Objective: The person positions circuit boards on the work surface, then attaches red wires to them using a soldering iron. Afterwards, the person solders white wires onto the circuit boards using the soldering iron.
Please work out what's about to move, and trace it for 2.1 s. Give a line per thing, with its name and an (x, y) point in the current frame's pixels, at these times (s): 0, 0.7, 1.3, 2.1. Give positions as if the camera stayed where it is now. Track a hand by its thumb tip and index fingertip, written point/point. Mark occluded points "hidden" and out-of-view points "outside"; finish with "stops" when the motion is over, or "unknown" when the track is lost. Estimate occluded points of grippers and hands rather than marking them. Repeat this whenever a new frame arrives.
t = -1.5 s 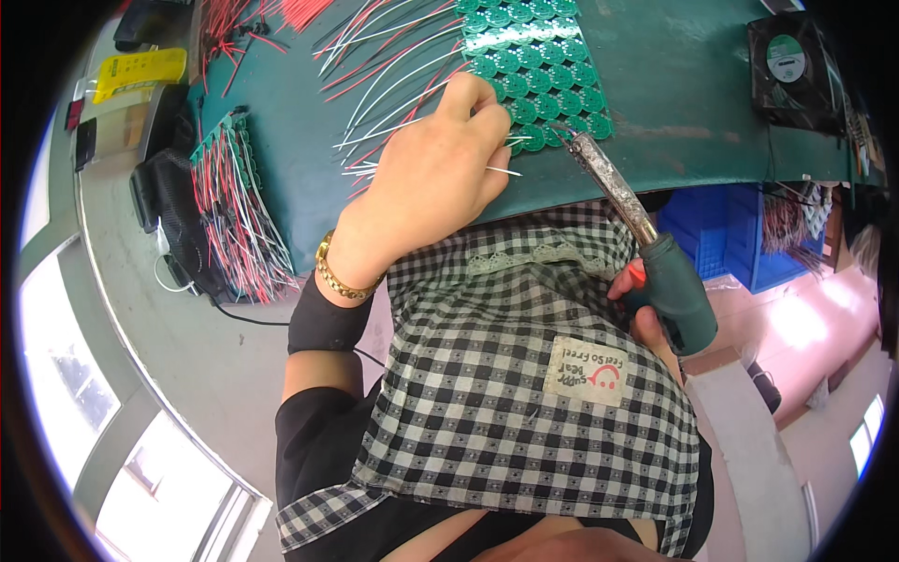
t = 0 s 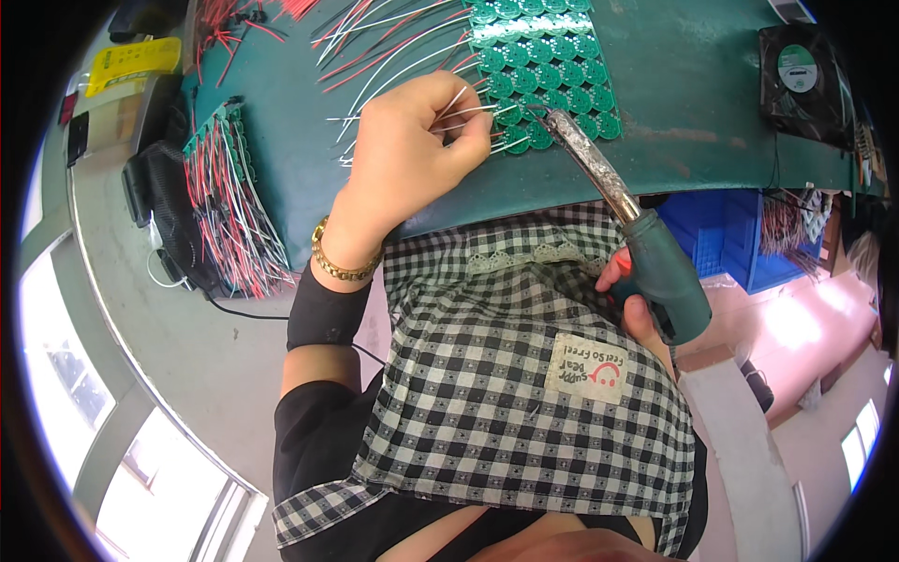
soldering iron with dark green handle: (635, 225) (638, 224) (655, 229) (656, 213)
small bunch of white wires: (452, 115) (457, 119) (457, 116) (447, 89)
left hand: (480, 120)/(468, 118) (483, 125)/(472, 121) (480, 121)/(471, 120) (479, 91)/(484, 64)
right hand: (623, 306)/(614, 263) (623, 303)/(614, 265) (638, 311)/(628, 253) (638, 301)/(631, 235)

